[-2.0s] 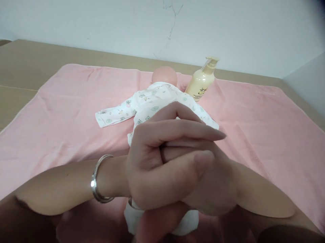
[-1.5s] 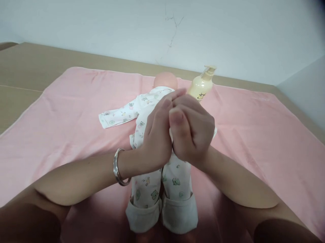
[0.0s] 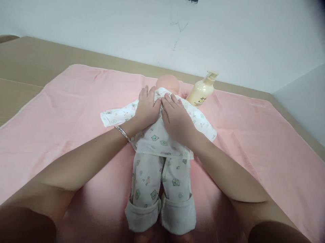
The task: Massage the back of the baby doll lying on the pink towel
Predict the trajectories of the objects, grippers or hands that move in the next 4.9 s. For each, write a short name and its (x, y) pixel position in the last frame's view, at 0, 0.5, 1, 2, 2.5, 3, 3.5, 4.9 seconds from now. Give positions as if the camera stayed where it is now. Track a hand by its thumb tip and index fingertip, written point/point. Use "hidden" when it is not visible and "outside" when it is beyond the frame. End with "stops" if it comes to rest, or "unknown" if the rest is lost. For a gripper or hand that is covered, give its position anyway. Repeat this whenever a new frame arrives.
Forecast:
left hand: (158, 98)/(158, 91) (163, 104)/(162, 105) (162, 107)/(162, 109) (162, 100)/(160, 106) (164, 100)/(161, 106) (164, 101)/(162, 107) (164, 110)/(163, 114) (164, 100)/(161, 103)
right hand: (165, 110)/(160, 99) (171, 105)/(173, 105) (168, 100)/(169, 100) (167, 104)/(167, 102) (169, 101)/(169, 97) (170, 105)/(171, 107) (169, 102)/(173, 102) (169, 103)/(169, 106)

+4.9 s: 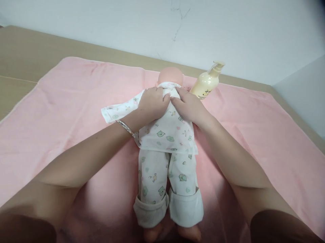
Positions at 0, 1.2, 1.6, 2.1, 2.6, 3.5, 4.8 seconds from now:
baby doll in white patterned pajamas: (168, 135) (168, 136) (168, 136) (167, 136) (167, 135) (165, 136) (158, 135)
left hand: (167, 93)/(163, 97) (165, 94)/(162, 101) (168, 97)/(166, 101) (163, 92)/(166, 98) (161, 93)/(164, 100) (163, 97)/(164, 98) (190, 56)/(195, 64)
right hand: (172, 97)/(171, 100) (171, 103)/(169, 98) (172, 97)/(172, 94) (182, 90)/(178, 95) (173, 96)/(166, 86) (170, 99)/(161, 93) (201, 75)/(204, 61)

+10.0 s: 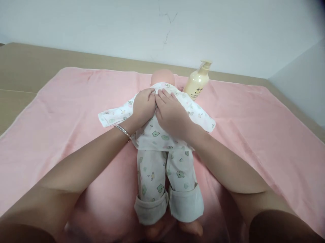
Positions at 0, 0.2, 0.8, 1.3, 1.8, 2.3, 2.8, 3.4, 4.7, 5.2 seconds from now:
left hand: (153, 94)/(159, 95) (153, 94)/(159, 92) (153, 95)/(158, 92) (153, 94)/(156, 100) (157, 96)/(157, 99) (159, 96)/(157, 100) (158, 97)/(158, 102) (158, 98)/(158, 105) (160, 99)/(159, 104) (161, 98)/(157, 99)
right hand: (158, 106)/(154, 94) (163, 96)/(166, 89) (167, 95)/(165, 88) (161, 100)/(157, 91) (173, 93)/(171, 99) (165, 97)/(168, 99) (167, 104)/(170, 107) (167, 103)/(166, 109) (165, 92)/(169, 95) (165, 92)/(169, 100)

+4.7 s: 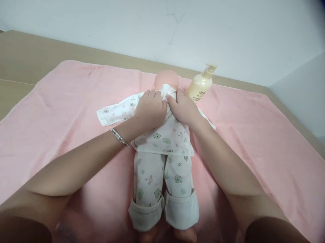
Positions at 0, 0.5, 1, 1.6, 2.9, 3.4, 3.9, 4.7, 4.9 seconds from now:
right hand: (168, 94)/(171, 96) (167, 93)/(170, 101) (168, 98)/(170, 102) (166, 98)/(170, 100) (162, 111)/(163, 97) unknown

